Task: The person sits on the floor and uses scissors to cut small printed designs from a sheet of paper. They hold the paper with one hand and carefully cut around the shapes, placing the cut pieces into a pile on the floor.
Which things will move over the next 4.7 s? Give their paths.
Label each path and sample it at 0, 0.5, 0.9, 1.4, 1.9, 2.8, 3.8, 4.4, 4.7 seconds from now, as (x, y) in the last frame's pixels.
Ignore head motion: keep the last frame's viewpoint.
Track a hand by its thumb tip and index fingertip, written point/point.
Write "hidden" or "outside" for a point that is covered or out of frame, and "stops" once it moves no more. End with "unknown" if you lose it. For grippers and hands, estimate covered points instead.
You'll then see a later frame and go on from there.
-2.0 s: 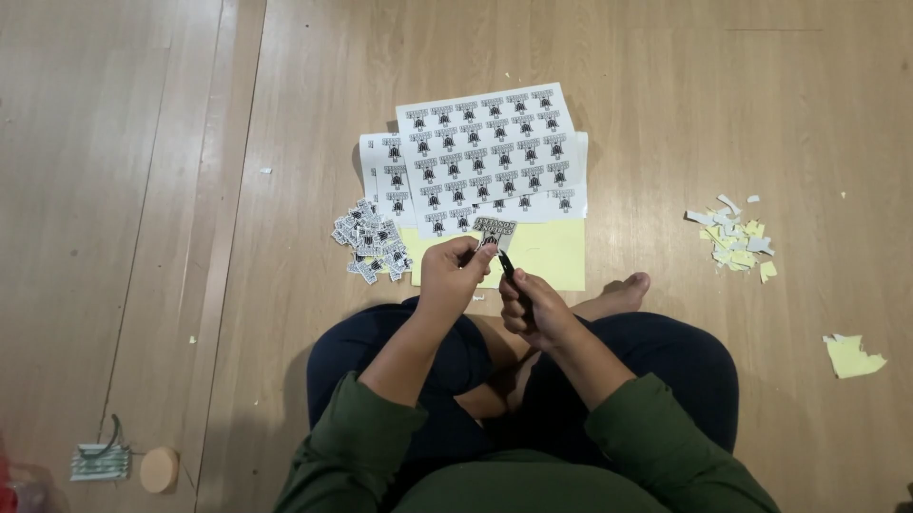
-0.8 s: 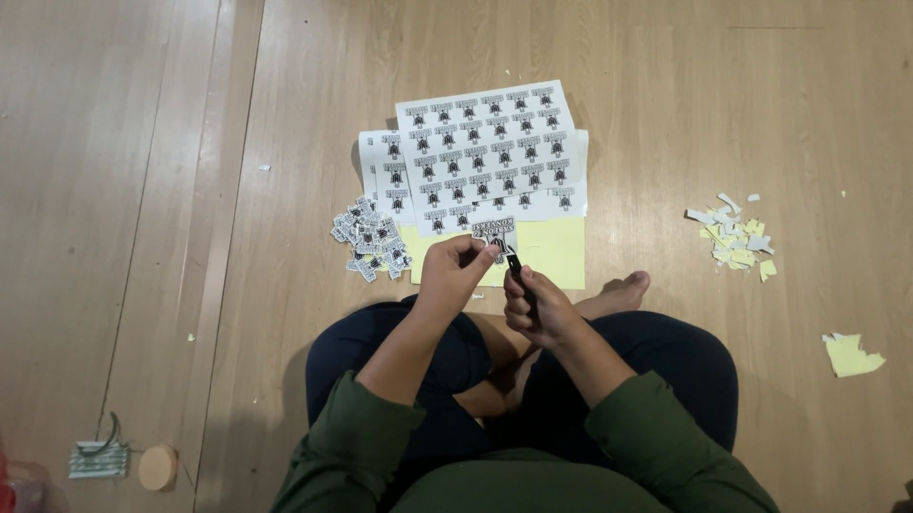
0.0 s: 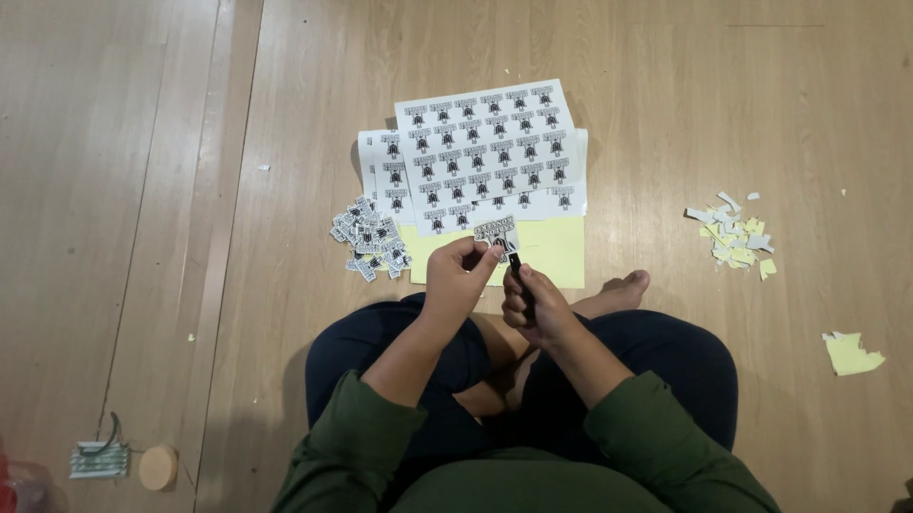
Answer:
black thread snips: (516, 269) (519, 271) (519, 270) (521, 270) (521, 272) (518, 270) (552, 255) (565, 239) (547, 240)
black-and-white printed sticker: (496, 235) (502, 239) (502, 239) (505, 240) (505, 241) (503, 241) (512, 242) (528, 248) (520, 262)
left hand: (499, 249)/(491, 263) (504, 253)/(496, 265) (503, 253)/(495, 266) (506, 253)/(499, 266) (506, 254)/(504, 267) (506, 253)/(504, 265) (510, 250)/(508, 267) (527, 260)/(518, 258) (514, 263)/(507, 265)
right hand: (523, 264)/(519, 291) (527, 262)/(522, 291) (528, 262)/(520, 290) (531, 262)/(520, 290) (530, 263)/(521, 291) (528, 265)/(522, 291) (577, 247)/(537, 249) (549, 243)/(545, 245) (532, 247)/(531, 248)

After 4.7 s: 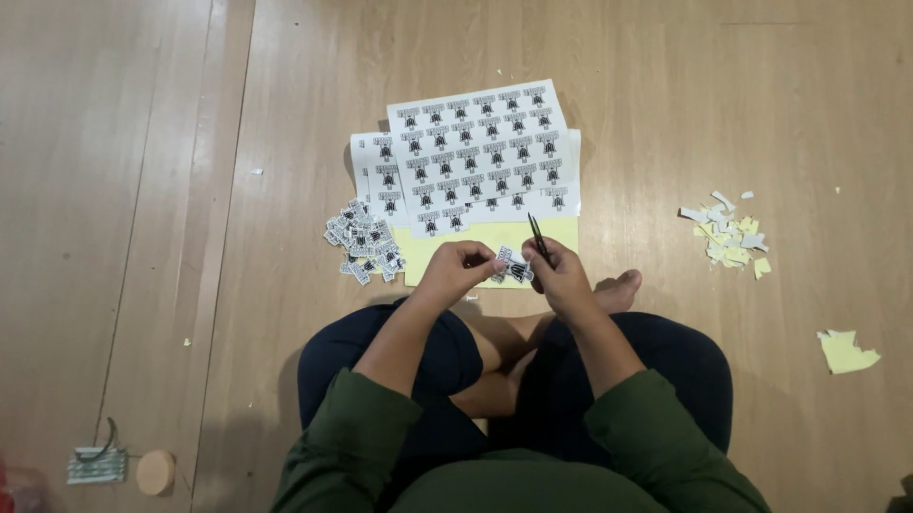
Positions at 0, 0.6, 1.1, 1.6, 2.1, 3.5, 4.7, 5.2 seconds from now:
black thread snips: (539, 242) (525, 279) (524, 277) stops
left hand: (506, 267)/(499, 268) (492, 254)/(481, 257) (490, 254)/(478, 264) (491, 257)/(479, 267) (492, 253)/(483, 270) (499, 257)/(488, 276) stops
right hand: (525, 250)/(523, 251) (521, 258)/(513, 280) (524, 256)/(517, 284) (525, 259)/(520, 288) (524, 259)/(522, 286) (518, 266)/(512, 291) stops

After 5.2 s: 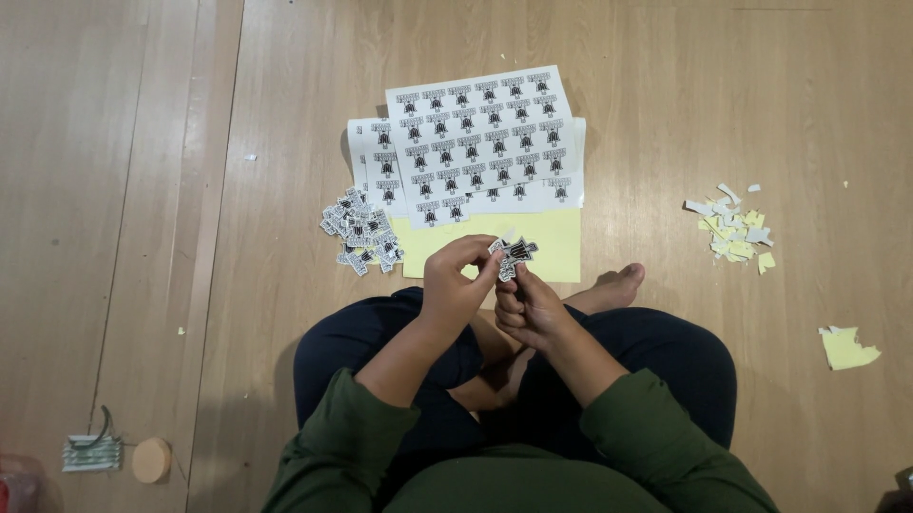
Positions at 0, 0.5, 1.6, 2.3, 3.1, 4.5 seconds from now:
black thread snips: (519, 271) (518, 271) (525, 240) (537, 243) (514, 256) (513, 258)
black-and-white printed sticker: (512, 255) (511, 259) (504, 258) (500, 246) (492, 244) (492, 245)
left hand: (501, 251)/(488, 272) (501, 254)/(486, 269) (502, 244)/(500, 244) (504, 243)/(503, 254) (491, 236)/(497, 243) (493, 240)/(494, 246)
right hand: (523, 260)/(513, 287) (520, 260)/(513, 283) (509, 247)/(508, 250) (543, 233)/(522, 247) (518, 254)/(512, 272) (518, 256)/(515, 275)

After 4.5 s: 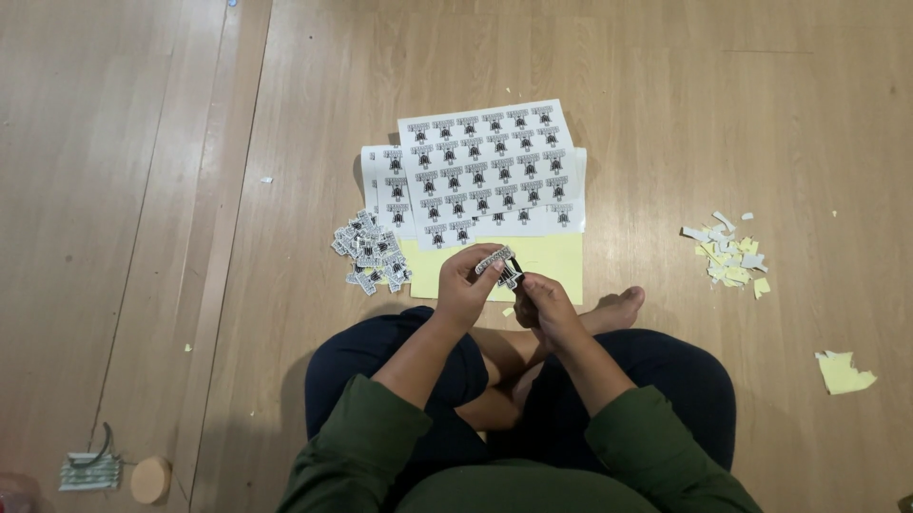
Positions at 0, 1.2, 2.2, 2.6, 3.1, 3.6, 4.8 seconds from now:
black-and-white printed sticker: (501, 266) (507, 268) (518, 275) stops
left hand: (501, 262)/(502, 267) (507, 263)/(507, 273) (509, 263)/(504, 281) stops

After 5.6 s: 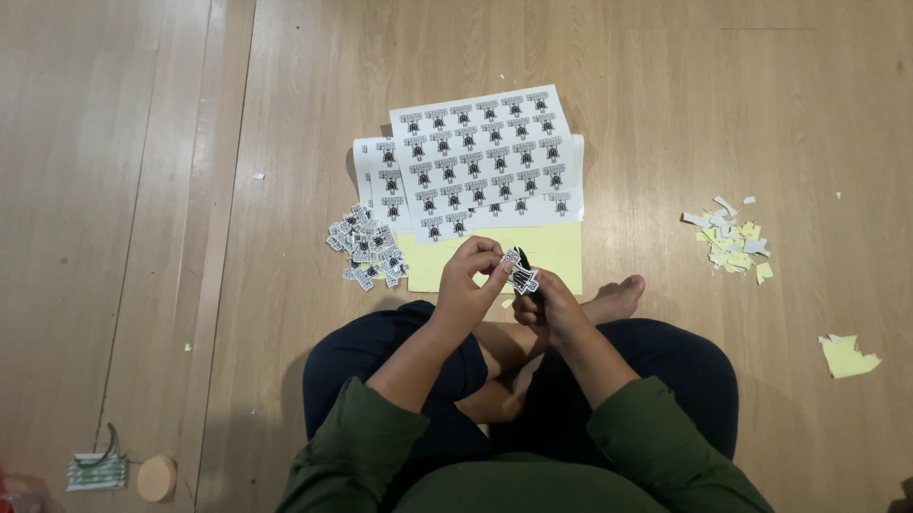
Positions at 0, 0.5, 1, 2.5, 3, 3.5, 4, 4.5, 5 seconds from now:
black-and-white printed sticker: (518, 271) (515, 271) (514, 271) (512, 271) (497, 268) (490, 269) stops
left hand: (511, 259)/(504, 278) (508, 259)/(502, 278) (509, 257)/(501, 274) (509, 257)/(500, 273) (499, 249)/(496, 260) (498, 250)/(488, 270) (500, 250)/(489, 270) (499, 252)/(485, 270) (492, 254)/(481, 271)
right hand: (533, 267)/(528, 285) (530, 266)/(527, 285) (527, 270)/(527, 285) (530, 269)/(526, 286) (526, 269)/(525, 293) (521, 269)/(522, 293) (520, 271)/(522, 295) (518, 276)/(523, 296) (518, 278)/(524, 296)

